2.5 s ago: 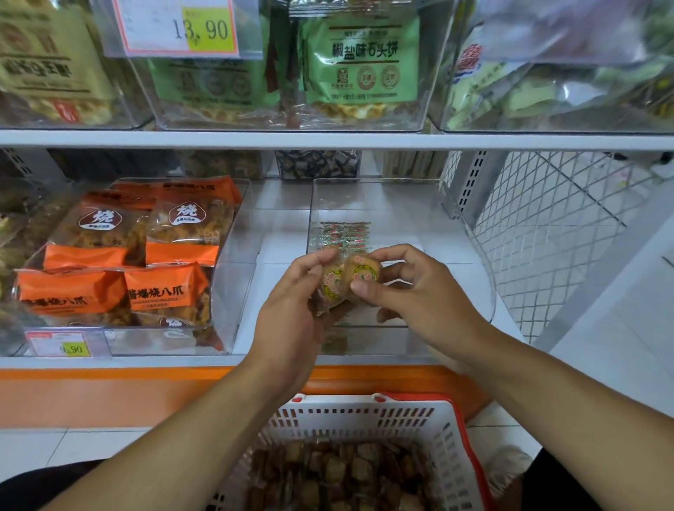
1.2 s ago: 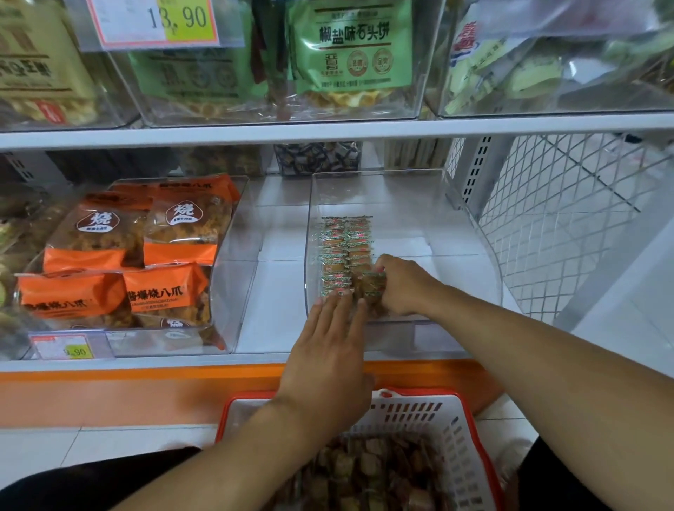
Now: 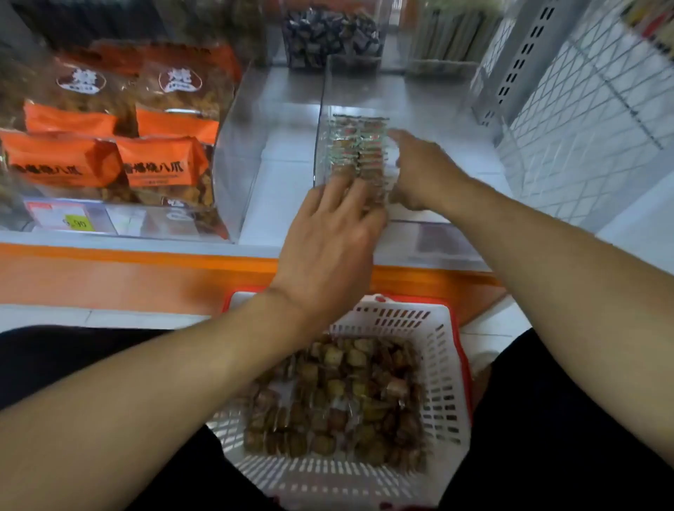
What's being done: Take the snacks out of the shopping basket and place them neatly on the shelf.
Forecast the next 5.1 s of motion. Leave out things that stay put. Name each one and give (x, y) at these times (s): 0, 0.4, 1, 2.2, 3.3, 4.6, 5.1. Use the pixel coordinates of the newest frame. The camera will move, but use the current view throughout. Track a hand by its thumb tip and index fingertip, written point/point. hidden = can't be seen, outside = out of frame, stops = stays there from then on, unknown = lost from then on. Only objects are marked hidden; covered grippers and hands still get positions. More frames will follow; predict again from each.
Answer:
small bunch of wrapped snack cubes: (373, 184) (371, 215) (371, 215) (371, 215) hidden hidden hidden
wrapped snack cubes with yellow labels: hidden hidden hidden (359, 339) (368, 192) (355, 187) (370, 176)
orange and yellow wrapped snack cubes: hidden hidden hidden (341, 338) (317, 195) (317, 183) (318, 174)
left hand: (362, 250)/(376, 220) (330, 387)/(335, 366) (327, 380)/(340, 343) (363, 339)/(368, 332) (338, 187)/(345, 183) (345, 174)/(346, 170) (336, 181)/(349, 161)
right hand: (388, 192)/(384, 139) (367, 342)/(357, 340) (374, 381)/(372, 339) (358, 362)/(343, 358) (357, 214)/(360, 163) (362, 208)/(370, 184) (375, 200)/(362, 184)

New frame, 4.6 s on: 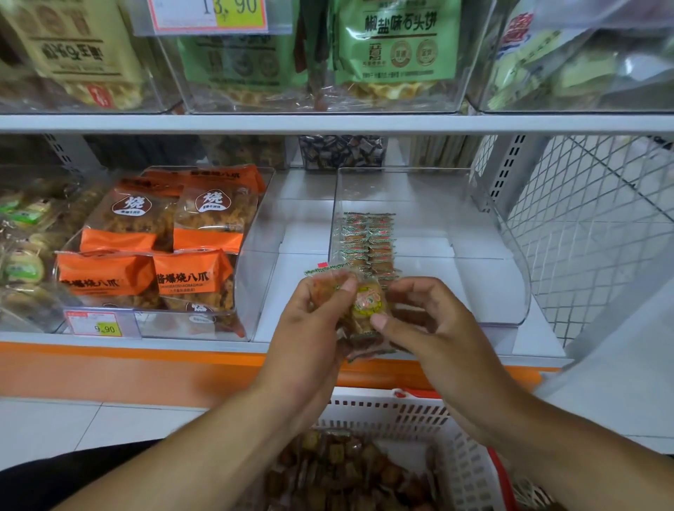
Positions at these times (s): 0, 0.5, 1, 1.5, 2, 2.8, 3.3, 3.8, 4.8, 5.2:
wrapped snack cubes with yellow labels: (366, 308) (377, 298) (387, 301) (417, 280) (390, 314) (388, 323) (387, 333) stops
orange and yellow wrapped snack cubes: (331, 291) (331, 282) (332, 276) (309, 257) (308, 263) (310, 267) (319, 273) (366, 265) (373, 264) (421, 239)
left hand: (357, 283)/(357, 277) (349, 286)/(360, 271) (359, 279)/(353, 262) (322, 256)/(324, 248) (320, 262)/(324, 253) (321, 264)/(326, 256) (329, 266)/(338, 260) (348, 277)/(349, 254) (369, 263)/(359, 252) (435, 317)/(410, 258)
right hand: (374, 314)/(381, 290) (386, 306)/(373, 289) (391, 307)/(365, 307) (404, 291)/(404, 267) (393, 315)/(383, 293) (396, 312)/(398, 320) (377, 268)/(386, 253) (385, 259)/(386, 236) (386, 284)/(375, 254) (422, 240)/(425, 225)

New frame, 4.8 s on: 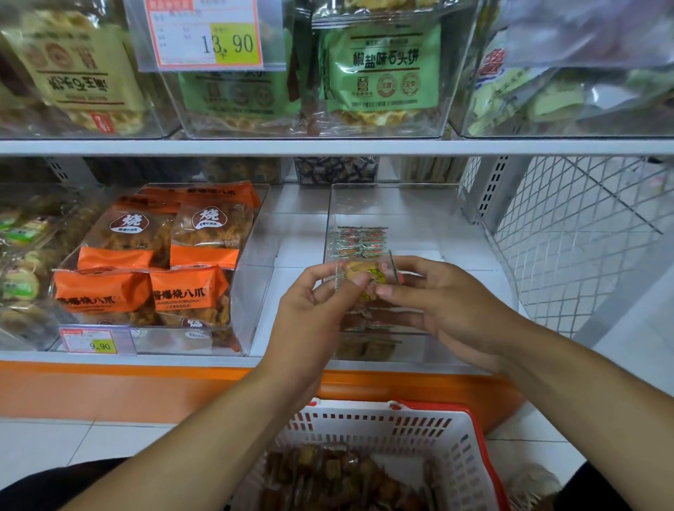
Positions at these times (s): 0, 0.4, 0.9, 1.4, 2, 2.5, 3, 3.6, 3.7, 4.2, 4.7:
orange and yellow wrapped snack cubes: (365, 278) (413, 252) (399, 243) stops
handful of wrapped snack cubes: hidden hidden hidden hidden hidden hidden outside (372, 420) (384, 395) (382, 325) (365, 325)
handful of wrapped snack cubes: hidden hidden hidden hidden hidden hidden outside (332, 450) (335, 404) (339, 319) (331, 319)
left hand: (361, 278)/(352, 267) (426, 329)/(402, 271) (428, 335)/(391, 281) (421, 342)/(395, 279) outside outside outside (332, 435)/(347, 442) (335, 394)/(351, 395) (321, 274)/(369, 296) (346, 290)/(376, 295)
right hand: (378, 298)/(368, 269) (414, 253)/(417, 238) (406, 244)/(418, 226) (409, 246)/(418, 228) (347, 438)/(343, 439) outside/(378, 481) outside/(365, 491) (371, 444)/(354, 422) (373, 415)/(356, 388) (354, 332)/(345, 298) (349, 345)/(328, 292)

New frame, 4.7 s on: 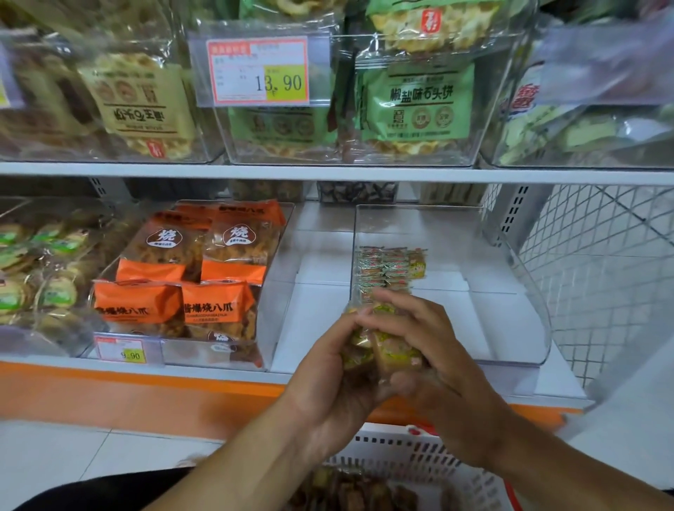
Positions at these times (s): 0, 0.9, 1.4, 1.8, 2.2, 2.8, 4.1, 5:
handful of wrapped snack cubes: (394, 348) (407, 330) (419, 347) (403, 331) (413, 334) (404, 335) (415, 297) (440, 298)
handful of wrapped snack cubes: (358, 339) (351, 322) (365, 321) (365, 323) (368, 332) (370, 339) (378, 320) (409, 334)
left hand: (374, 311)/(402, 317) (356, 297)/(384, 299) (381, 309)/(388, 301) (355, 287)/(389, 297) (358, 302)/(386, 314) (363, 307)/(383, 320) (383, 288)/(395, 281) (408, 293)/(416, 295)
right hand: (382, 368)/(358, 313) (404, 344)/(392, 305) (421, 373)/(400, 315) (408, 350)/(385, 309) (426, 350)/(396, 313) (410, 344)/(392, 299) (423, 304)/(390, 287) (447, 313)/(435, 306)

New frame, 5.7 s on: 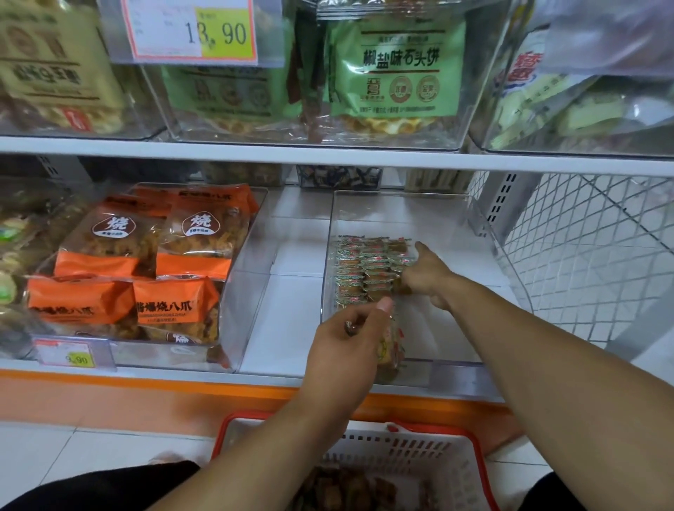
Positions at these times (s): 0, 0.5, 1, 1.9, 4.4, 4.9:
handful of wrapped snack cubes: (386, 346) (371, 332) (356, 312) (431, 291) (404, 292) (404, 292)
left hand: (384, 292)/(397, 306) (346, 277)/(378, 293) (322, 289)/(327, 254) (415, 378)/(405, 310) unknown
right hand: (387, 275)/(414, 244) (390, 230)/(401, 205) (368, 332)/(378, 271) (435, 314)/(427, 287) outside outside

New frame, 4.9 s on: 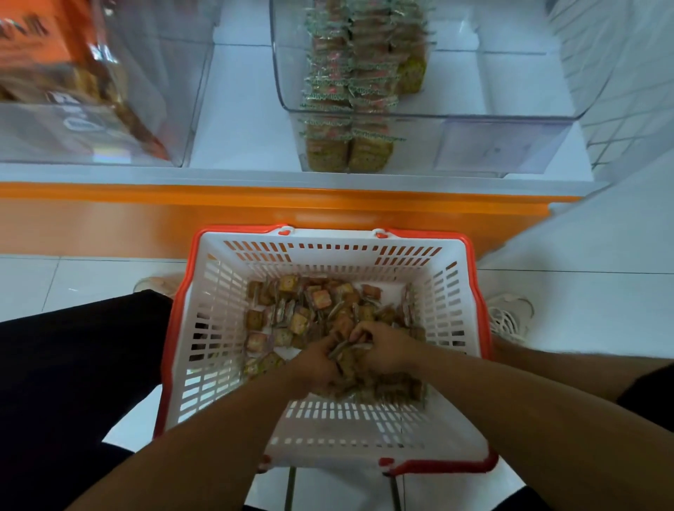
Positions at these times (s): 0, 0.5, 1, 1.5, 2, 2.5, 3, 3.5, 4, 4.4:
handful of mixed wrapped snack cubes: (350, 356) (339, 326) (337, 90) (343, 72) (356, 48) (339, 75) (339, 86) (317, 56) (324, 61) (318, 72)
left hand: (342, 374)/(343, 346) (342, 332)/(354, 340) (319, 105)/(392, 101) outside/(382, 58) (363, 70)/(377, 34) (342, 44)/(336, 51) (358, 100)/(336, 58) (321, 8)/(356, 6) (320, 15)/(354, 9) (328, 42)/(310, 41)
right hand: (351, 359)/(350, 342) (354, 319)/(347, 309) (286, 24)/outside outside outside (406, 73)/(368, 16) (359, 109)/(361, 54) outside outside (386, 63)/outside

